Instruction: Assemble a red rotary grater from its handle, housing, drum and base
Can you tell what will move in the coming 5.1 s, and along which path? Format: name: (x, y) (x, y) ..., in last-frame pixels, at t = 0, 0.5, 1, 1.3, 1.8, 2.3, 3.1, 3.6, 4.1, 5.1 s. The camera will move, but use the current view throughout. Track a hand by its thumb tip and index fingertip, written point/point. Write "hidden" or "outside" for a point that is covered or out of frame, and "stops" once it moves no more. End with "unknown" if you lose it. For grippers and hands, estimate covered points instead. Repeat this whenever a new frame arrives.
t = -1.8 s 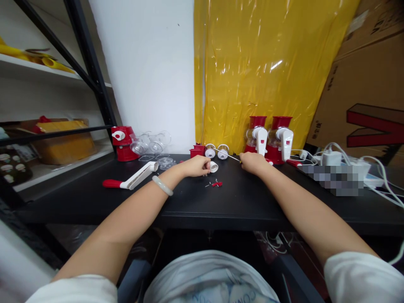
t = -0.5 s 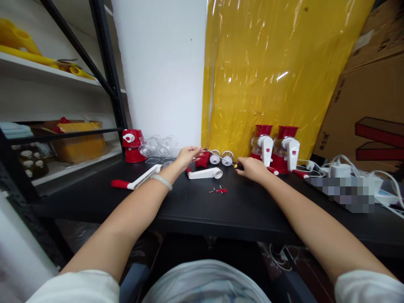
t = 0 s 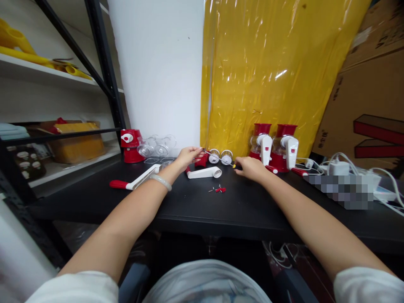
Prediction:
white crank handle with red grip: (203, 173) (203, 173) (203, 173) (203, 173) (203, 173) (203, 173) (203, 173) (203, 173) (208, 173) (190, 164)
left hand: (203, 149)/(202, 152) (203, 148)/(201, 152) (203, 149)/(201, 153) (204, 149)/(200, 154) (204, 149)/(200, 154) (204, 150)/(200, 154) (201, 148)/(199, 154) (196, 146)/(195, 149) (210, 179)/(212, 173) (198, 157)/(196, 150)
right hand: (237, 171)/(237, 166) (237, 171)/(237, 166) (237, 171)/(237, 167) (237, 171)/(237, 167) (236, 171)/(236, 166) (236, 171)/(235, 167) (235, 167)/(234, 164) (235, 167)/(235, 163) (239, 164)/(239, 162) (239, 162)/(238, 159)

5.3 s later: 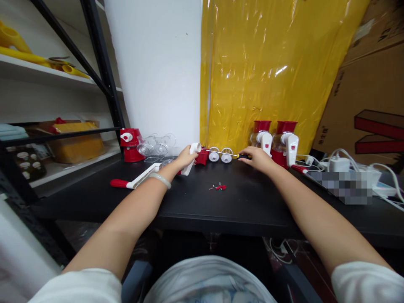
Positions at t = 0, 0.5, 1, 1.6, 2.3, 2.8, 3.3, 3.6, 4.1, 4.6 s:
left hand: (199, 156)/(198, 149) (200, 156)/(200, 149) (200, 157)/(200, 151) (201, 160)/(200, 154) (201, 160)/(200, 155) (202, 159)/(202, 156) (205, 157)/(201, 156) (201, 146)/(199, 156) (195, 143)/(197, 157) (197, 144)/(198, 157)
right hand: (239, 160)/(238, 156) (239, 160)/(237, 156) (239, 160)/(237, 156) (239, 161)/(238, 158) (241, 161)/(240, 157) (247, 147)/(249, 146) (250, 148)/(253, 143) (250, 150)/(252, 144) (249, 145)/(251, 145) (249, 143)/(249, 149)

